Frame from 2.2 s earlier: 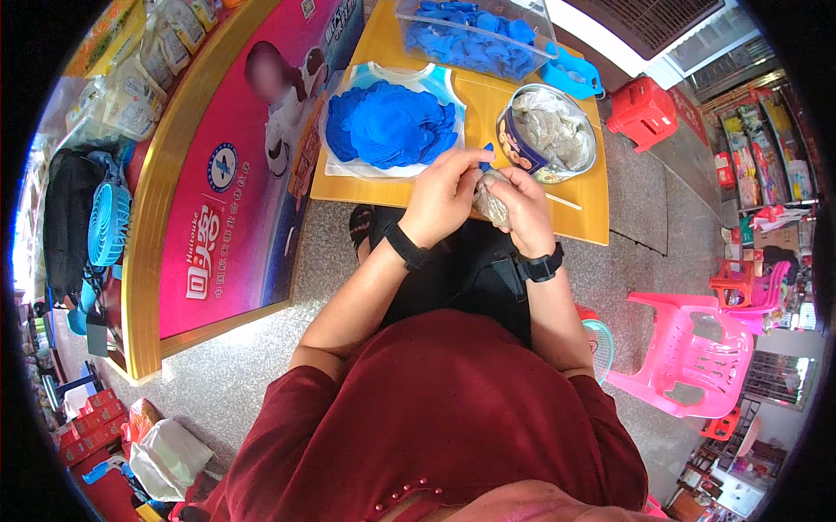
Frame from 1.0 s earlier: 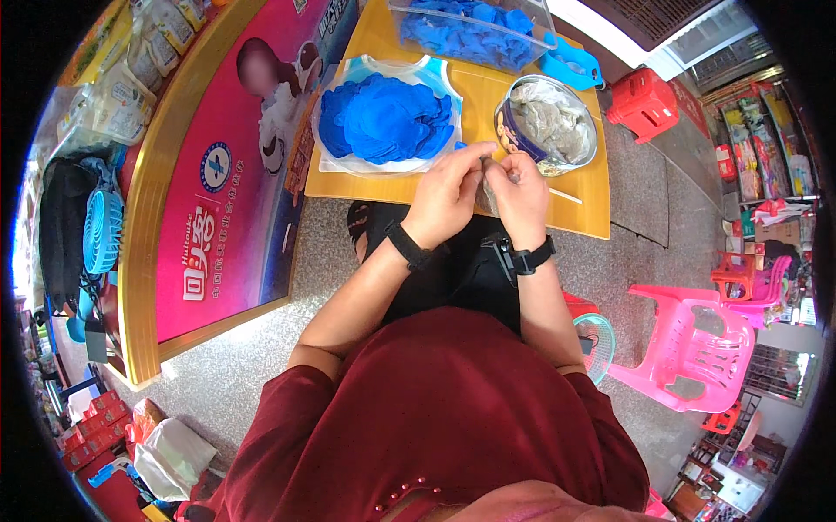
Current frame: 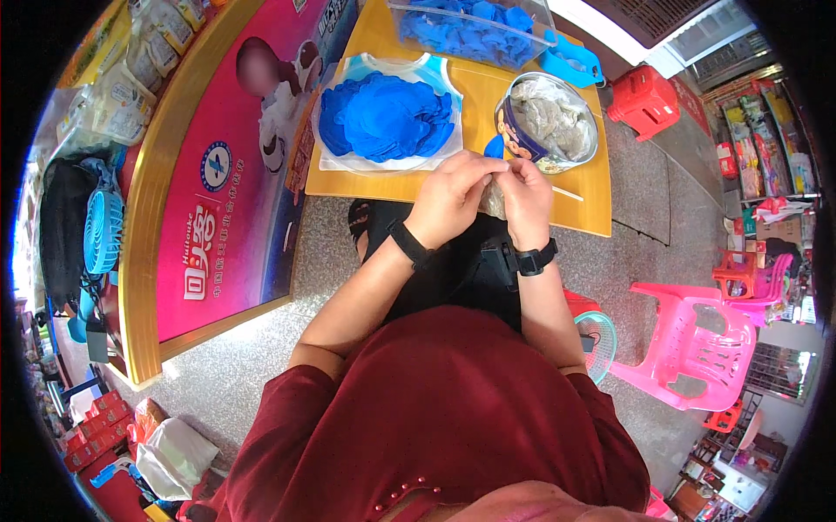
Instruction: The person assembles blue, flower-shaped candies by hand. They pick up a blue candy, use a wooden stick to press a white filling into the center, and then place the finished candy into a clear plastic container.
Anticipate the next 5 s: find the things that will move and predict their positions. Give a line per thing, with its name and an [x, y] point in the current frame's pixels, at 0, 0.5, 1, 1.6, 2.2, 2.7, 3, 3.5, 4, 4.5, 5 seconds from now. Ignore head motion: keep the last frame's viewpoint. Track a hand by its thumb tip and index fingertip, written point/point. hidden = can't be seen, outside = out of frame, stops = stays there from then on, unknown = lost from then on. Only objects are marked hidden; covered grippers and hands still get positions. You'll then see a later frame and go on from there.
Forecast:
left hand: [487, 179]/[506, 164] [477, 171]/[478, 140] [477, 172]/[484, 142] [476, 172]/[486, 144] [482, 174]/[488, 140] [481, 174]/[487, 136] [484, 179]/[495, 146] [483, 173]/[492, 139] [486, 173]/[496, 140] [481, 171]/[487, 139] [491, 179]/[501, 146]
right hand: [497, 169]/[497, 170] [490, 179]/[493, 161] [497, 168]/[495, 153] [497, 178]/[492, 165] [508, 169]/[513, 158] [497, 176]/[493, 167] [501, 169]/[500, 163] [498, 182]/[502, 172] [495, 178]/[490, 170] [507, 171]/[501, 163] [503, 172]/[507, 166]

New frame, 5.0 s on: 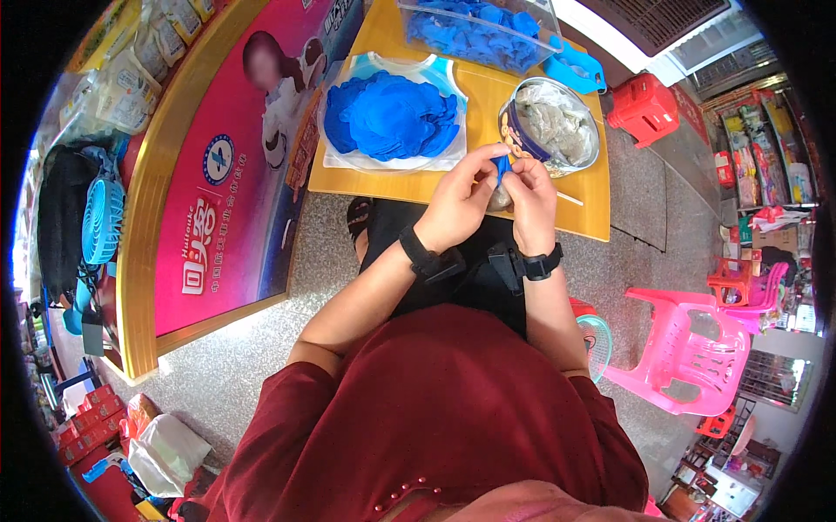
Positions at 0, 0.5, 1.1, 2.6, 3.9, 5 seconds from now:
blue balloon-like wrapper: [502, 166] [492, 163] [486, 162] [489, 165] [481, 170] [473, 161]
translucent whitish filling piece: [500, 196] [496, 194] [496, 184] [498, 182] [506, 176] [483, 189]
left hand: [494, 180]/[505, 149] [486, 179]/[496, 145] [484, 176]/[491, 147] [477, 169]/[498, 151] [481, 156]/[490, 153] [470, 147]/[488, 152]
right hand: [506, 175]/[510, 168] [502, 177]/[503, 166] [495, 186]/[496, 172] [496, 180]/[495, 174] [508, 178]/[500, 171] [486, 191]/[480, 173]

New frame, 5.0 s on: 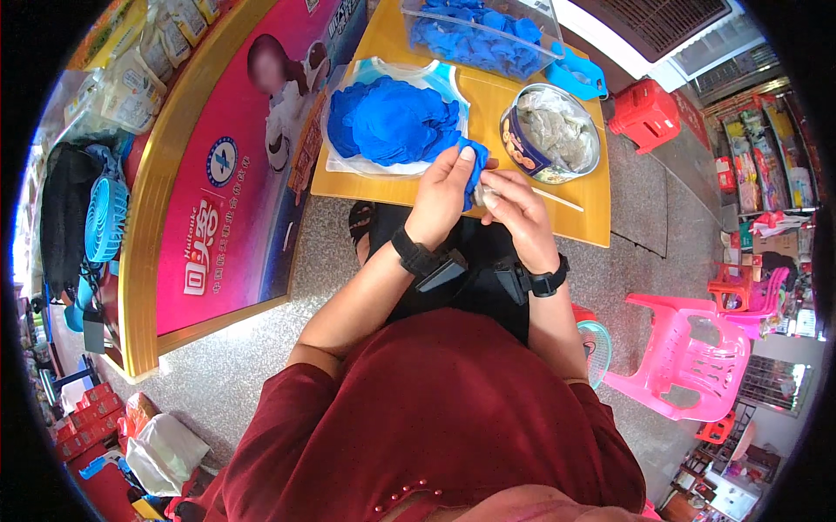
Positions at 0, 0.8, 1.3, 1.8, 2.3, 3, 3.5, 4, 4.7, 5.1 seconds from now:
blue balloon-like wrapper: [474, 167] [479, 166] [496, 170] [508, 170] [498, 180] [496, 179] [496, 176] [497, 175] [485, 162] [486, 167]
translucent whitish filling piece: [483, 194] [479, 197] [487, 200] [504, 195] [495, 197] [493, 193] [494, 189] [493, 188] [508, 164] [511, 167]
left hand: [470, 153]/[488, 158] [471, 154]/[492, 162] [485, 166]/[502, 171] [500, 188]/[498, 177] [492, 187]/[489, 170] [487, 186]/[493, 155] [506, 193]/[503, 159] [493, 187]/[500, 152] [497, 183]/[495, 142] [499, 181]/[497, 150]
right hand: [487, 197]/[481, 178] [489, 197]/[484, 179] [494, 191]/[496, 188] [517, 170]/[513, 175] [509, 177]/[504, 179] [511, 178]/[507, 184] [518, 172]/[514, 183] [511, 180]/[510, 184] [528, 174]/[530, 162] [513, 182]/[518, 168]

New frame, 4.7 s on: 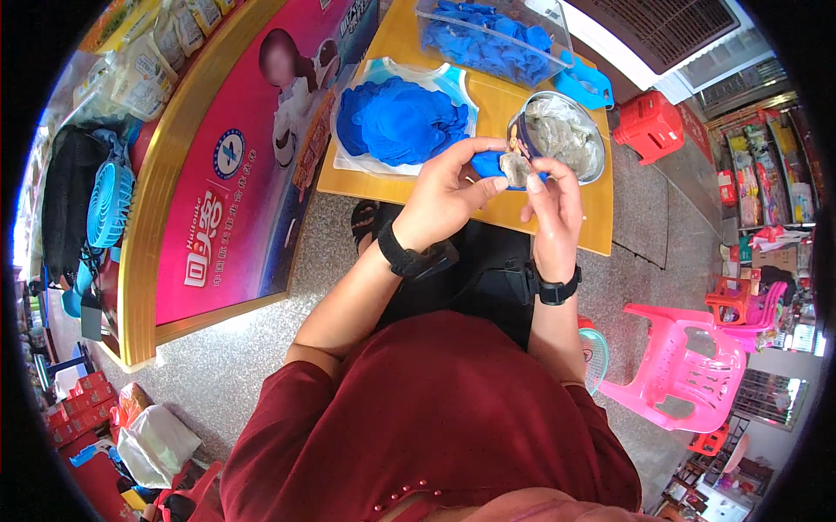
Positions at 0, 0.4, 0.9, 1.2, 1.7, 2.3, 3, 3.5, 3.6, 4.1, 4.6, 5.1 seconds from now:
blue balloon-like wrapper: [492, 166] [493, 171] [496, 174] [505, 177] [516, 162] [515, 156] [498, 197] [495, 193] [493, 192] [501, 167] [498, 168] [509, 194]
translucent whitish filling piece: [515, 168] [518, 172] [527, 185] [514, 189] [509, 178] [502, 183] [491, 189] [494, 189] [493, 188] [517, 163] [515, 164] [523, 175]
left hand: [504, 187]/[503, 147] [505, 185]/[505, 154] [506, 179]/[505, 161] [500, 183]/[499, 174] [492, 172]/[488, 166] [503, 180]/[498, 173] [488, 180]/[493, 163] [496, 183]/[498, 160] [492, 185]/[495, 161] [505, 179]/[503, 144] [498, 173]/[498, 143] [504, 187]/[507, 159]
right hand: [535, 180]/[537, 168] [519, 187]/[524, 173] [524, 193]/[528, 178] [514, 197]/[515, 184] [513, 185]/[523, 178] [512, 174]/[522, 167] [518, 182]/[517, 180] [522, 184]/[522, 184] [517, 185]/[517, 185] [549, 172]/[549, 168] [510, 195]/[521, 172] [509, 211]/[522, 196]

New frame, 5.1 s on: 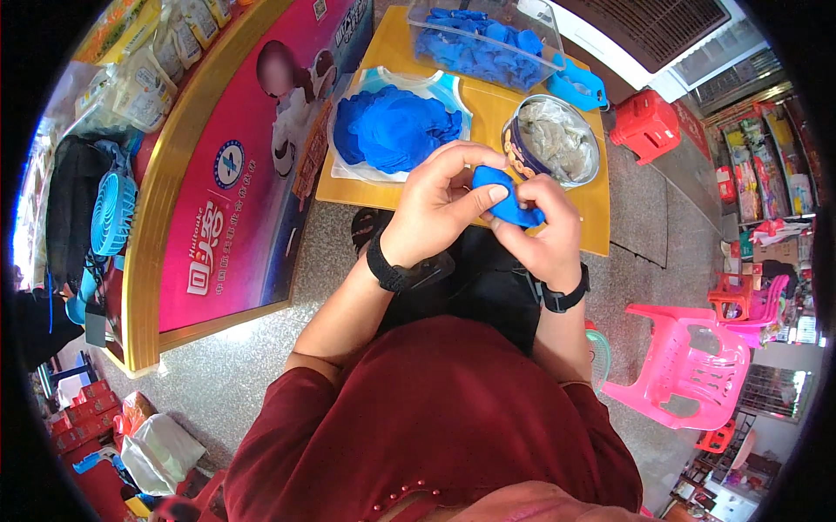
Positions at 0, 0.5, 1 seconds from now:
blue balloon-like wrapper: [503, 197] [509, 199] [515, 215]
left hand: [497, 191]/[500, 163] [507, 209]/[517, 184] [511, 222]/[516, 195]
right hand: [504, 214]/[516, 199] [548, 179]/[555, 167] [541, 190]/[551, 180]

